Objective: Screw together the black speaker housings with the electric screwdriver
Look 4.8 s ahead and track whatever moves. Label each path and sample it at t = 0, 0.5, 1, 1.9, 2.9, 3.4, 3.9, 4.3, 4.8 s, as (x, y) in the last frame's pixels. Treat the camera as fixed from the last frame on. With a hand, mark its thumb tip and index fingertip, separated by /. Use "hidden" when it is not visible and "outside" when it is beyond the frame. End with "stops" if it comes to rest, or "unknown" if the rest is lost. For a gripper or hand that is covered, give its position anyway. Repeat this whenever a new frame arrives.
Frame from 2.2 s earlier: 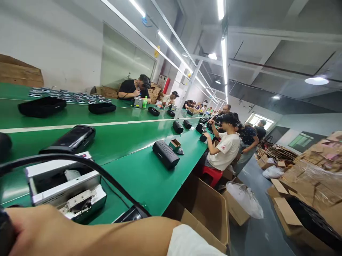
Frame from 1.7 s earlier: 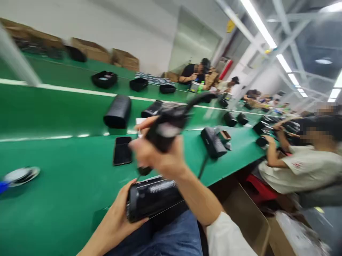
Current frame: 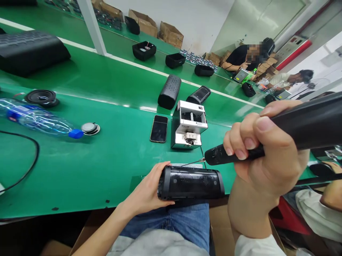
black electric screwdriver: (283, 132) hidden hidden (264, 102) (323, 141) (254, 147) (275, 154) (285, 106) (251, 101)
black speaker housing: (191, 183) (178, 171) (193, 181) (190, 182) (188, 183) (186, 183) (185, 183) (188, 183) (188, 184)
left hand: (171, 200)/(170, 164) (177, 197)/(176, 163) (179, 208)/(175, 166) (170, 200)/(169, 162) (166, 195)/(166, 164) unknown

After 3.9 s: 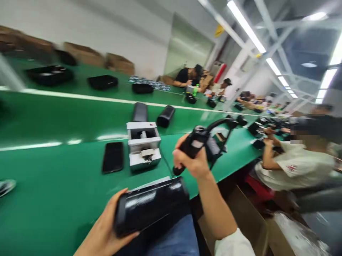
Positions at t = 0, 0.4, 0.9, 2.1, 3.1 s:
black electric screwdriver: (191, 147) (174, 117) (164, 116) (209, 138) (183, 120)
left hand: (133, 221)/(128, 191) (131, 235)/(126, 193) (132, 235)/(126, 194) (131, 231)/(125, 196) (134, 233)/(128, 194)
right hand: (165, 156)/(175, 150) (148, 117)/(158, 121) (140, 115)/(151, 120) (195, 140)/(201, 138) (162, 122)/(172, 123)

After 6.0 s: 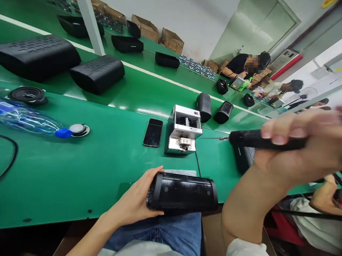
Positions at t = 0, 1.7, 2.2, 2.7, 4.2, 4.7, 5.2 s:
black speaker housing: (183, 193) (177, 200) (181, 197) (184, 192) (183, 194) (185, 197) (185, 192)
left hand: (160, 210)/(162, 169) (167, 206)/(165, 170) (167, 204)/(167, 171) (160, 207)/(164, 169) (164, 210)/(164, 170) (166, 212)/(165, 171) (161, 208)/(164, 171)

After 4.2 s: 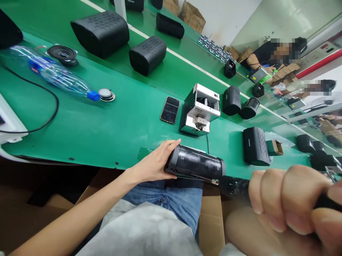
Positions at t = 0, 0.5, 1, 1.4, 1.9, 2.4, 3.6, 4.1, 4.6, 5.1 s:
black electric screwdriver: hidden hidden hidden (324, 93) (301, 84) outside (273, 187) (250, 188) (317, 127) (292, 81)

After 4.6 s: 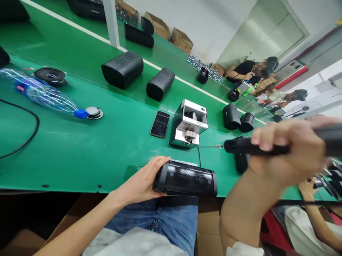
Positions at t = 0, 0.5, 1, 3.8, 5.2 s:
black electric screwdriver: (283, 144) (260, 102) (264, 100) (256, 203) (232, 186)
black speaker housing: (185, 179) (185, 180) (185, 179) (227, 143) (224, 113)
left hand: (164, 191)/(172, 159) (162, 190)/(172, 159) (162, 189)/(171, 158) (218, 146)/(208, 136) unknown
right hand: (286, 117)/(303, 123) (232, 97)/(239, 103) (235, 91)/(241, 101) (267, 197)/(254, 191) (239, 179)/(228, 173)

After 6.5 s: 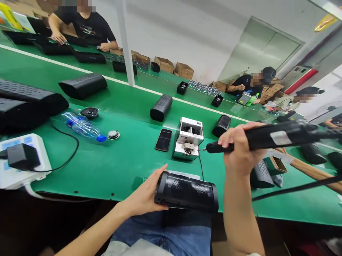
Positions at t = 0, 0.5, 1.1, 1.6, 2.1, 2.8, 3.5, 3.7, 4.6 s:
black electric screwdriver: (262, 137) (227, 115) (196, 134) (181, 130) (177, 131) (233, 116) (226, 112) (234, 117) (225, 113)
left hand: (164, 207)/(166, 166) (166, 206)/(168, 168) (168, 210)/(168, 168) (170, 211)/(170, 172) (169, 209)/(170, 172) (166, 204)/(168, 170) stops
right hand: (234, 125)/(244, 129) (207, 111)/(214, 115) (188, 122)/(207, 117) (162, 133)/(171, 132) (158, 135)/(167, 135) (211, 111)/(219, 115) (206, 111)/(212, 114) (222, 107)/(229, 109) (205, 111)/(211, 115)

